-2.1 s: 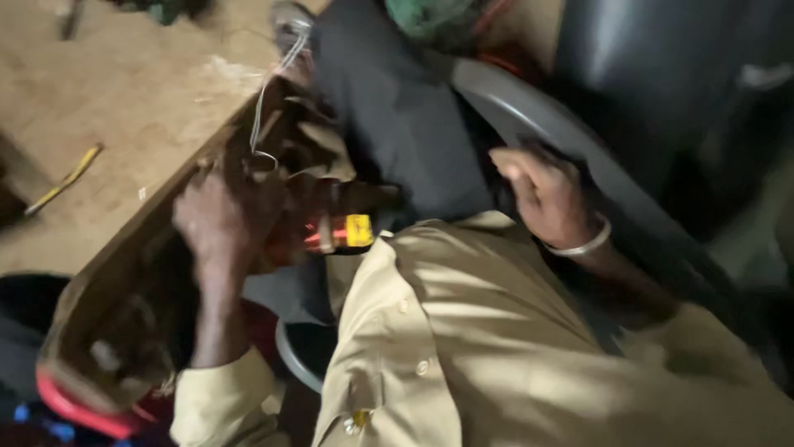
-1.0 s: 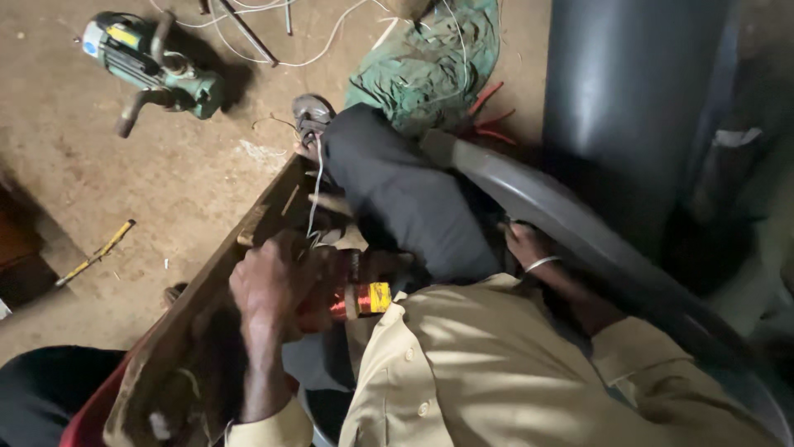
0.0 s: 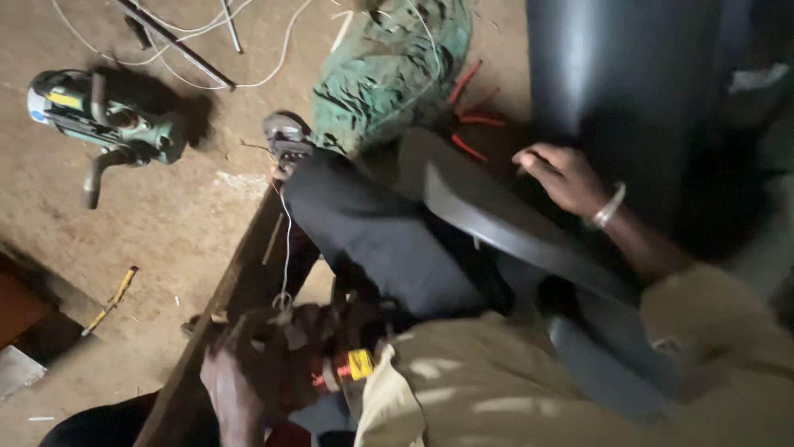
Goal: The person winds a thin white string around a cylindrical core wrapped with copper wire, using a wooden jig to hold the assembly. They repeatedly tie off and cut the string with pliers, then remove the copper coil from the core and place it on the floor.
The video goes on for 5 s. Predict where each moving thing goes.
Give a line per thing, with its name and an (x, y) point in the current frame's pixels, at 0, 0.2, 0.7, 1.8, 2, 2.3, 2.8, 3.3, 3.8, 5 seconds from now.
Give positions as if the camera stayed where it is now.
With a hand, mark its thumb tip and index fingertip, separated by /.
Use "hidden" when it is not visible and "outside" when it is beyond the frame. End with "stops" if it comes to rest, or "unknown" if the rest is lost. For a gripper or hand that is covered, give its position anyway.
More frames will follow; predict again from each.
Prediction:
red-handled cutting pliers: (481, 134) (481, 134) (442, 130) (584, 133) (536, 238) (355, 360) (321, 356) (342, 352) (507, 279) hidden
thin white string: (288, 236) (288, 230) (282, 218) (256, 282) (265, 284) (274, 318) (266, 333) (251, 318) (194, 326) (249, 358)
wooden winding jig: (223, 335) (236, 319) (245, 307) outside outside outside outside outside outside outside
left hand: (277, 333)/(269, 310) (285, 349)/(275, 334) (290, 341)/(279, 321) (277, 296)/(272, 272) (276, 276)/(266, 258) (285, 285)/(284, 273) (281, 292)/(275, 282) (266, 282)/(260, 280) (227, 294)/(222, 300) (261, 326)/(257, 332)
right hand: (531, 156)/(515, 158) (492, 138)/(495, 139) (448, 116)/(450, 107) (643, 124)/(594, 81) (577, 210)/(541, 151) (437, 275)/(398, 236) (390, 285)/(354, 245) (383, 290)/(365, 260) (542, 272)/(527, 242) (286, 301)/(277, 282)

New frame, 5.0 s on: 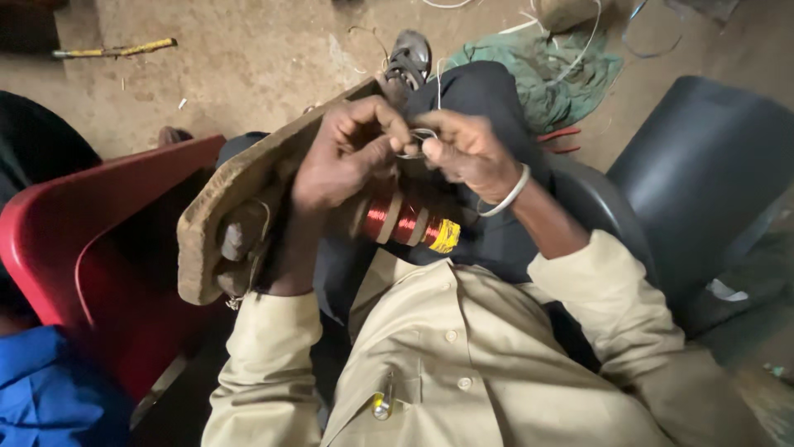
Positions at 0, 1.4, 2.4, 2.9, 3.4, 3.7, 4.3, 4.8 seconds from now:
thin white string: (419, 139) (425, 119) (468, 118) (469, 120) (481, 116) stops
wooden winding jig: (267, 192) (267, 192) (267, 192) (267, 192) (267, 192) (267, 192) (279, 187) (273, 174)
left hand: (400, 139)/(402, 139) (406, 112)/(406, 109) (429, 140)/(424, 150) (405, 108)/(405, 114) (401, 100)/(400, 104) (397, 108)/(394, 111) (393, 209)/(388, 189) (394, 167)/(384, 162)
right hand: (429, 140)/(413, 127) (444, 129)/(436, 117) (471, 124)/(471, 98) (459, 149)/(459, 145) (432, 206)/(420, 193) (436, 202)/(419, 194) (439, 223)/(425, 214) (426, 195)/(403, 178)

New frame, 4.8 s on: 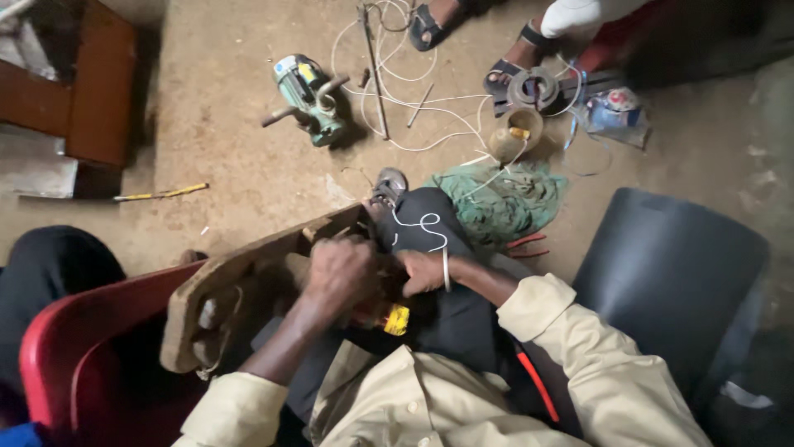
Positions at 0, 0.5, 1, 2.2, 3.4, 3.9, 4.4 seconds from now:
left hand: (367, 271)/(359, 268) (354, 261)/(347, 255) (357, 260)/(348, 260) (369, 281)/(368, 276) (366, 270)/(361, 264) (366, 311)/(371, 290) (403, 284)/(399, 277)
right hand: (402, 296)/(382, 282) (389, 281)/(392, 277) (387, 292)/(392, 284) (371, 272)/(349, 266) (407, 288)/(411, 278) (413, 298)/(384, 286) (404, 293)/(378, 278)

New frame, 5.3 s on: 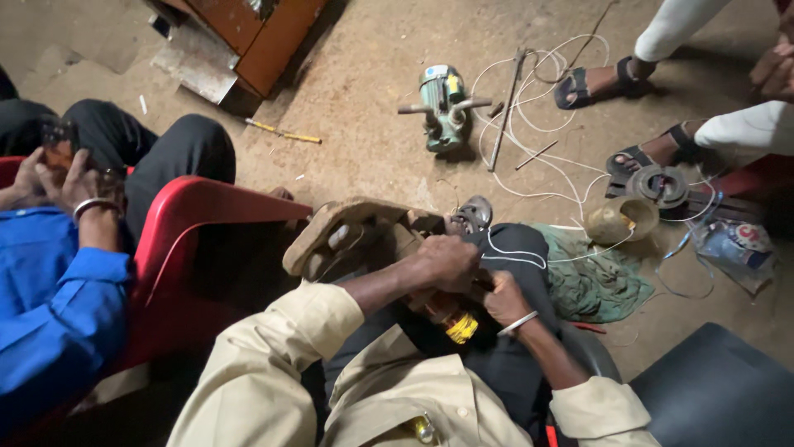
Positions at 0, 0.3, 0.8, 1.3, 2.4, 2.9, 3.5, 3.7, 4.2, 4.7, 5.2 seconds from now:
thin white string: (515, 255) (515, 255) (497, 254) (499, 260) (503, 261) (504, 259) (510, 258) (511, 258) (509, 261) (511, 261) (516, 257)
left hand: (473, 290)/(462, 271) (460, 273)/(459, 266) (471, 282)/(463, 272) (460, 280)/(459, 276) (465, 281)/(449, 263) (464, 275)/(459, 265) (456, 277)/(453, 268) (457, 275)/(452, 264) (451, 282)/(449, 268) (458, 280)/(452, 265) (459, 275)/(459, 265)
right hand: (466, 288)/(461, 281) (465, 289)/(460, 281) (480, 282)/(475, 278) (476, 298)/(472, 280) (481, 276)/(475, 277) (465, 287)/(471, 261) (460, 289)/(470, 278) (460, 287)/(470, 275) (467, 289)/(472, 285) (456, 303)/(453, 286) (450, 292)/(452, 265)

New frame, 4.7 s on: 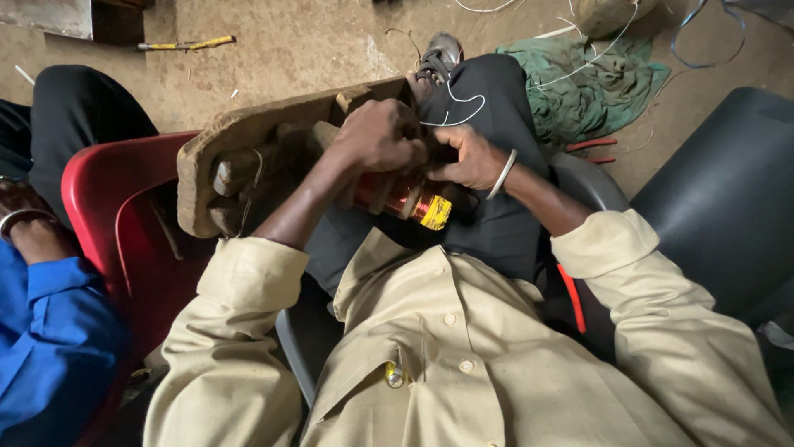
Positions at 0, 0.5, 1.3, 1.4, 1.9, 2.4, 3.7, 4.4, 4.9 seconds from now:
left hand: (418, 152)/(409, 136) (416, 146)/(415, 133) (419, 155)/(413, 145) (416, 153)/(416, 144) (412, 153)/(410, 142) (417, 156)/(405, 143) (415, 161)/(418, 144) (417, 164)/(416, 146) (421, 164)/(417, 151)
right hand: (429, 177)/(421, 158) (419, 167)/(411, 135) (430, 146)/(437, 130) (430, 147)/(436, 129) (420, 159)/(432, 118) (424, 156)/(434, 132) (432, 171)/(433, 137) (430, 172)/(425, 165) (435, 154)/(435, 157)

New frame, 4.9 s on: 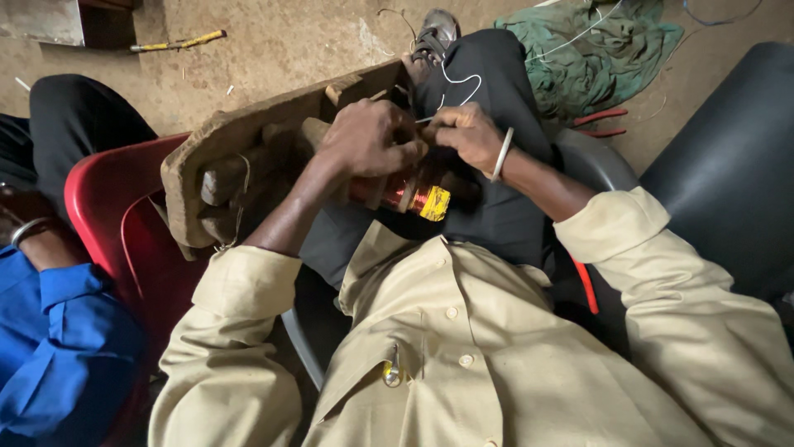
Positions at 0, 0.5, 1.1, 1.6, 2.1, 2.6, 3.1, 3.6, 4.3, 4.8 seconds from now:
red-handled cutting pliers: (586, 286) (586, 286) (576, 266) (599, 274) (491, 199) (534, 182) (536, 202) (473, 187) (463, 195) (458, 189)
thin white string: (462, 94) (445, 80) (444, 92) (449, 91) stops
copper coil on yellow-tipped core: (402, 194) (410, 196) (411, 205) (425, 202) (417, 201) stops
left hand: (415, 152)/(411, 138) (409, 131)/(399, 102) (397, 151)/(388, 141) (428, 147)/(421, 135) (432, 140)/(429, 126) (435, 140)/(431, 125) (431, 139)/(426, 128) (432, 140)/(431, 128) (427, 143)/(426, 127) (416, 150)/(422, 129)
right hand: (431, 140)/(431, 143) (523, 191)/(531, 163) (580, 289)/(588, 281) (582, 303)/(587, 288) (518, 230)/(523, 193) (535, 218)/(538, 207) (541, 251)/(541, 235) (494, 233)/(499, 216) (478, 229)/(491, 201) (472, 226)/(488, 196)

